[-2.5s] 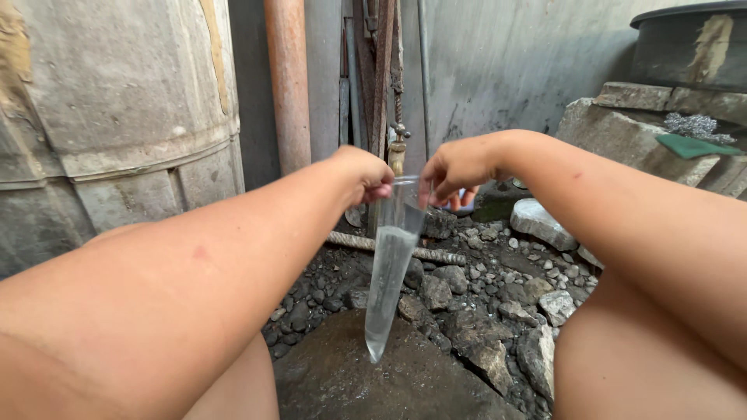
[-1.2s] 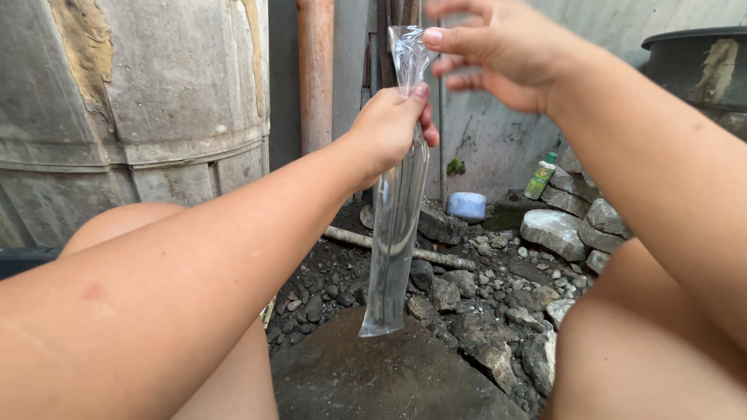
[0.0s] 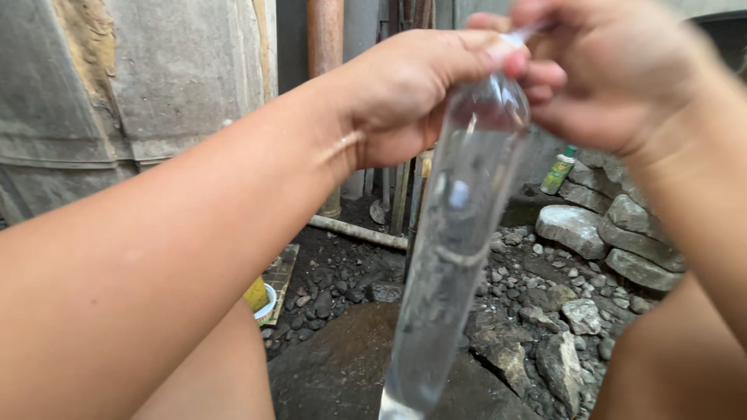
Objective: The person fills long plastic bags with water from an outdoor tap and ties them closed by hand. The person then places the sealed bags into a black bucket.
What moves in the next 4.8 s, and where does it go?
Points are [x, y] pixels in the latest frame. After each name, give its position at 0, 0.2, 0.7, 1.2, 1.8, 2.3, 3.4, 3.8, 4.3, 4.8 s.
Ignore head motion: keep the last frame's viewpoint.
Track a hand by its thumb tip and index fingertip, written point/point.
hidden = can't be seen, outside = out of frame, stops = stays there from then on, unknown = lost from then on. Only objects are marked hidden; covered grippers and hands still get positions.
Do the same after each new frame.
long clear plastic bag: [453, 239] [441, 204] [407, 196] [403, 188] [420, 200] [425, 222] [414, 250] [462, 298] [430, 288] [619, 216]
left hand: [526, 54]/[553, 75] [481, 19]/[501, 37] [408, 12]/[415, 20] outside/[359, 9] [415, 11]/[421, 24] [401, 67]/[415, 67] [457, 99]/[463, 89] [501, 94]/[503, 100] [539, 123]/[536, 139] [655, 105]/[651, 104]
right hand: outside/[549, 23] [469, 106]/[444, 101] [411, 339]/[425, 290] [443, 326]/[434, 326] [459, 309]/[409, 313] [466, 340]/[440, 323] [525, 110]/[484, 75] [545, 82]/[509, 80] [592, 48]/[554, 49] [745, 172]/[732, 174]

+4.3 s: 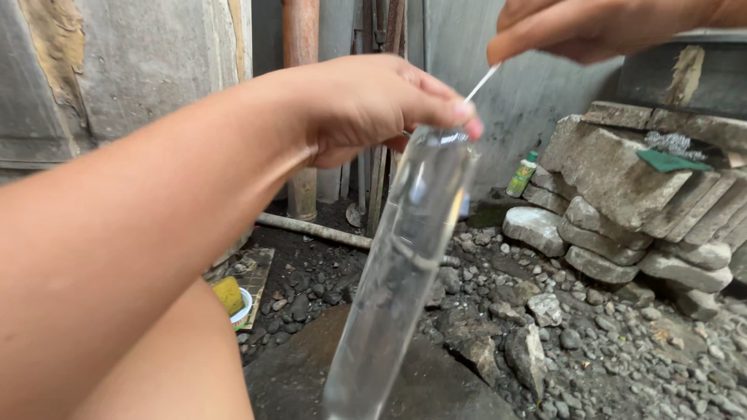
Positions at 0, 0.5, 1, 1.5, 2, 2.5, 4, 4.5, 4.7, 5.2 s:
long clear plastic bag: [399, 274] [565, 199] [465, 233] [668, 229] [438, 232] [379, 259] outside outside outside outside
left hand: [484, 114]/[484, 129] [594, 98]/[590, 98] [567, 87]/[564, 100] [606, 27]/[591, 53] [432, 132]/[433, 120] [387, 128]/[371, 94] outside outside outside outside
right hand: [538, 47]/[505, 49] [660, 154]/[650, 156] [640, 109]/[619, 127] [592, 58]/[563, 70] [449, 124]/[438, 132] [411, 86]/[397, 98] outside outside outside outside

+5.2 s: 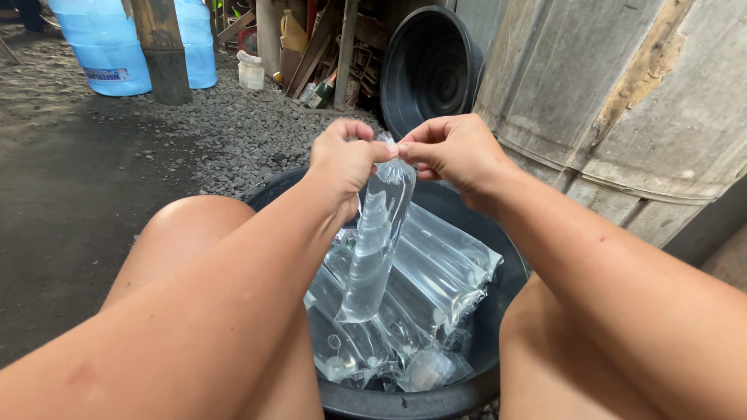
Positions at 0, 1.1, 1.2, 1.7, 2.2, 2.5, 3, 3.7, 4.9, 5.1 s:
long clear plastic bag: [376, 239] [383, 249] [381, 247] [380, 239] [367, 243] [369, 243] [380, 241] [452, 239] [386, 280] [386, 280]
left hand: [393, 149]/[373, 134] [400, 151]/[394, 155] [398, 151]/[393, 153] [390, 150]/[386, 144] [367, 157]/[361, 152] [380, 162]/[377, 159] [399, 157]/[402, 167] [471, 255]/[461, 237] [408, 394]/[406, 394] [412, 401]/[410, 400]
right hand: [400, 148]/[404, 150] [400, 174]/[414, 157] [407, 172]/[417, 161] [403, 145]/[395, 148] [382, 126]/[378, 143] [384, 124]/[378, 138] [412, 93]/[404, 107] [539, 58]/[530, 60] [532, 162]/[520, 160] [529, 170]/[516, 168]

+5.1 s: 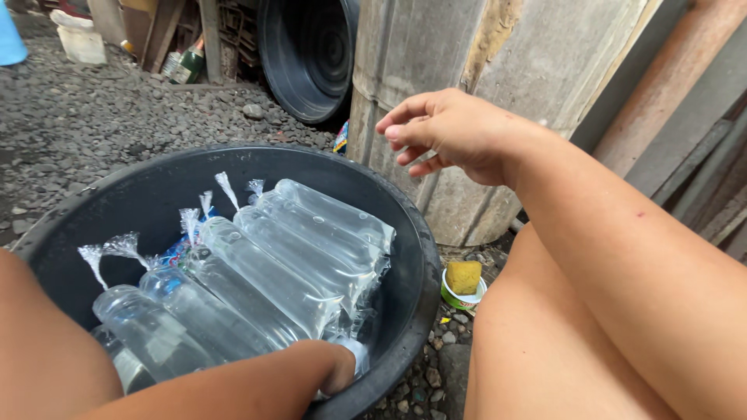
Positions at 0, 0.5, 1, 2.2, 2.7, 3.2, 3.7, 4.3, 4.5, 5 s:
long clear plastic bag: hidden hidden [332, 223] [417, 142] [494, 202] [673, 290] [691, 331] [735, 357] [726, 349] [733, 355]
left hand: [327, 392]/[325, 391] [361, 371]/[360, 369] [343, 163]/[342, 150] [272, 41]/[261, 57] outside/[650, 11] outside outside outside outside outside
right hand: [389, 133]/[379, 131] [373, 156]/[364, 155] [360, 134]/[348, 116] [425, 58]/[426, 63] outside outside outside outside outside outside

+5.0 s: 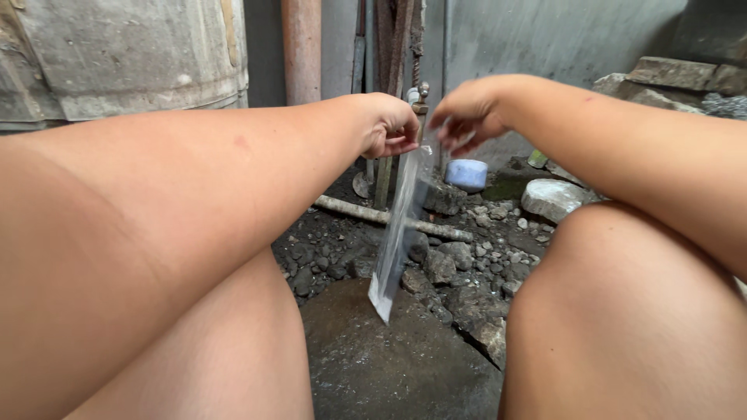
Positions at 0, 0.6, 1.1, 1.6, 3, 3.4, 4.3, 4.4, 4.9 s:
long clear plastic bag: [397, 231] [397, 225] [397, 224] [395, 224] [399, 216] [399, 217] [395, 240] [391, 238] [352, 229]
left hand: [417, 137]/[414, 129] [399, 144]/[394, 143] [405, 130]/[402, 130] [406, 126]/[407, 126] [408, 121]/[414, 123] [408, 120]/[414, 122] [402, 137]/[400, 140] [390, 119]/[385, 119] outside/[376, 31]
right hand: [436, 114]/[436, 119] [426, 129]/[433, 133] [432, 123]/[434, 130] [423, 93]/[421, 84] [434, 97]/[413, 88] [411, 90]/[424, 88] [447, 172]/[432, 173] [444, 154]/[436, 157] [400, 21]/[391, 24]

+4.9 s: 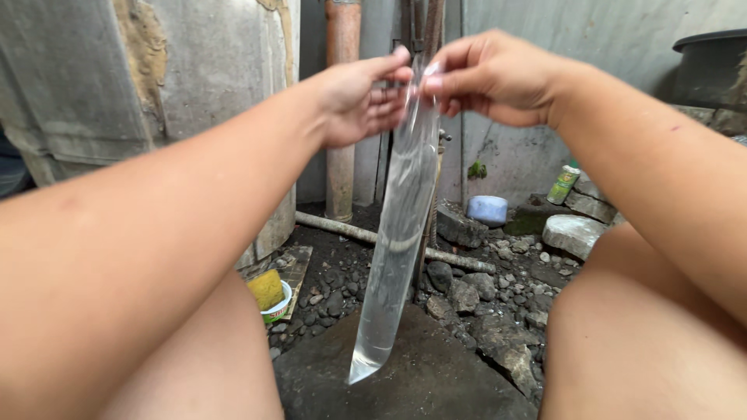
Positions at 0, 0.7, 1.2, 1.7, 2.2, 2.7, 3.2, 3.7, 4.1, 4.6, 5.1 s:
long clear plastic bag: [397, 228] [392, 212] [375, 222] [440, 266] [441, 181] [401, 186] [372, 194] [359, 201] [358, 209] [381, 228] [407, 274]
left hand: [409, 67]/[414, 90] [419, 92]/[425, 122] [409, 103]/[424, 94] [465, 134]/[478, 156] [476, 15]/[490, 39] [368, 36]/[376, 30] [320, 56]/[330, 58] [334, 72]/[347, 69] [319, 65]/[331, 64] [393, 92]/[399, 92] [430, 138]/[430, 137]
right hand: [433, 86]/[427, 88] [406, 58]/[401, 46] [407, 65]/[382, 87] [502, 47]/[504, 62] [501, 120]/[444, 155] [437, 300]/[425, 282] [440, 303]/[413, 306] [380, 311]/[378, 286] [400, 304]/[384, 300] [413, 279]/[416, 290] [451, 129]/[425, 118]

